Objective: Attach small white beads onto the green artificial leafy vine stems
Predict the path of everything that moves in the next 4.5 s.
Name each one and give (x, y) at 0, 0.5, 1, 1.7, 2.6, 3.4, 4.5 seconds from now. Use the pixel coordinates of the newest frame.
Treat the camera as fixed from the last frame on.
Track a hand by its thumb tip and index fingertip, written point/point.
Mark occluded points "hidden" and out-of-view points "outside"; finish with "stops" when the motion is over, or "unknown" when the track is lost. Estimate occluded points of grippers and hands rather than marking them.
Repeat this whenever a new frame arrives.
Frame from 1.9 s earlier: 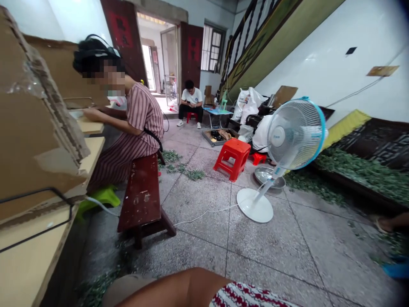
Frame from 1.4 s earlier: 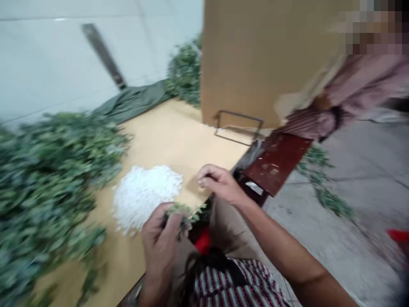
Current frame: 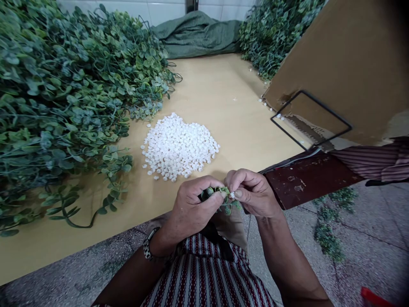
green leafy vine sprig: (222, 199) (219, 197) (215, 194) (213, 192) (200, 195) (203, 190) (209, 200)
small white bead: (232, 195) (228, 195) (224, 191) (224, 190) (208, 195) (207, 190) hidden
left hand: (222, 192)/(228, 199) (220, 190)/(225, 198) (216, 187)/(222, 195) (218, 187)/(224, 195) (202, 187)/(207, 195) (199, 186)/(203, 194) (213, 193)/(216, 208)
right hand: (232, 194)/(232, 193) (228, 193)/(228, 194) (224, 188)/(224, 190) (225, 186)/(225, 189) (218, 188)/(211, 189) (213, 167)/(213, 170) (220, 192)/(216, 195)

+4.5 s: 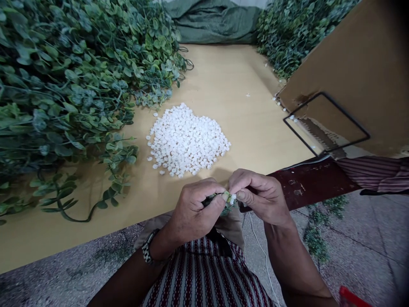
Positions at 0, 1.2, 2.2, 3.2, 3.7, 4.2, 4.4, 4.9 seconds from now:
left hand: (225, 194)/(228, 210) (225, 200)/(230, 214) (219, 190)/(224, 202) (221, 198)/(229, 212) (221, 200)/(227, 217) (220, 197)/(224, 215) (220, 195)/(222, 213) (220, 192)/(224, 209)

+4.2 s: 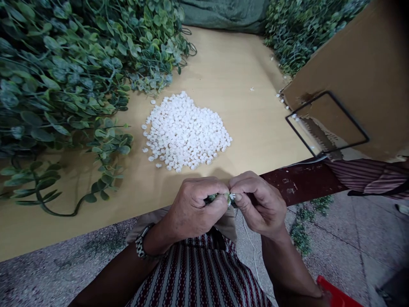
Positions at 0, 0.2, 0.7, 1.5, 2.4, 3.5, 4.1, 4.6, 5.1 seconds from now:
green leafy vine sprig: (221, 199) (221, 197) (222, 196) (217, 192) (217, 195) (223, 200) (221, 200) (195, 211) (184, 181)
small white bead: (233, 196) (231, 195) (229, 190) (227, 186) (226, 189) (227, 193) (217, 187) (193, 206) (174, 183)
left hand: (221, 194)/(223, 212) (220, 192)/(222, 211) (221, 189)/(224, 206) (217, 186)/(223, 192) (219, 185)/(222, 195) (219, 189)/(225, 201) (215, 188)/(212, 185) (210, 215)/(202, 224) (198, 180)/(195, 184)
right hand: (235, 195)/(231, 199) (234, 195)/(230, 197) (230, 191)/(227, 192) (231, 183)/(229, 189) (226, 189)/(228, 192) (222, 194)/(229, 194) (239, 200)/(233, 190) (215, 216)/(205, 217) (218, 154)/(213, 162)

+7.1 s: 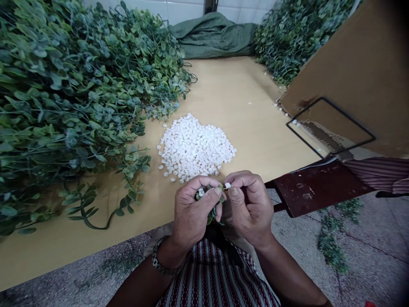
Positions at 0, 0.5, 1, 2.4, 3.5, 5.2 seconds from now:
small white bead: (201, 193) (200, 190) (200, 190) (207, 197) (210, 202) hidden
small white bead: (228, 185) (224, 182) (224, 181) (231, 193) (232, 199) hidden
left hand: (225, 187)/(221, 190) (223, 181)/(216, 188) (221, 182)/(215, 186) (224, 193)/(225, 200) (226, 196)/(229, 204) outside
right hand: (231, 188)/(230, 190) (227, 188)/(226, 188) (226, 187)/(226, 187) (230, 197)/(235, 193) (230, 202)/(236, 199) (123, 222)/(116, 233)

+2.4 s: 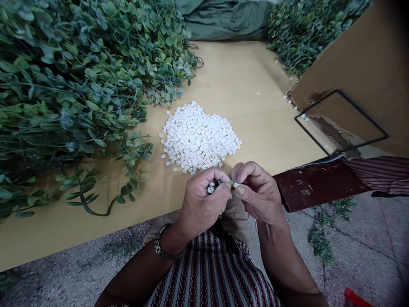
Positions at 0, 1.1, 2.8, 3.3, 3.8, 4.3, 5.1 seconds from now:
green leafy vine sprig: (102, 205) (102, 205) (78, 212) (76, 222) (161, 245) (234, 206) (239, 211)
left hand: (228, 185)/(229, 191) (230, 188)/(234, 196) (156, 293)/(158, 300) (98, 233)/(85, 207) (166, 218)/(156, 199) (226, 189)/(217, 166) (256, 218)/(248, 201)
right hand: (236, 189)/(240, 185) (235, 193)/(241, 191) (123, 210)/(116, 220) (107, 258)/(108, 253) (207, 233)/(206, 220) (234, 215)/(231, 210) (235, 214)/(235, 224)

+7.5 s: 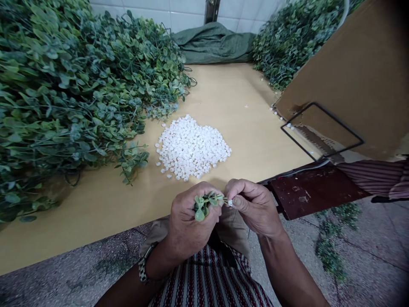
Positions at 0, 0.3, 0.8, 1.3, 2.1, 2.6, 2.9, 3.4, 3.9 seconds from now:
green leafy vine sprig: (208, 204) (209, 203) (209, 202) (205, 197) (207, 191) (210, 201) (197, 192) (192, 193) (192, 189)
small white bead: (230, 202) (231, 202) (228, 200) (224, 196) (222, 194) (218, 196) (216, 197) (211, 198) (211, 188)
left hand: (221, 201)/(225, 208) (220, 200)/(226, 205) (216, 198)/(224, 202) (214, 195)/(220, 198) (220, 194)/(219, 196) (224, 197)/(220, 199) (207, 187)/(205, 190) (202, 192)/(200, 193) (201, 191)/(200, 193)
right hand: (230, 199)/(227, 201) (230, 199)/(229, 202) (227, 198)/(226, 200) (223, 192)/(223, 196) (226, 189)/(225, 188) (229, 195)/(229, 201) (223, 168)/(216, 169) (217, 168)/(215, 170) (221, 168)/(218, 172)

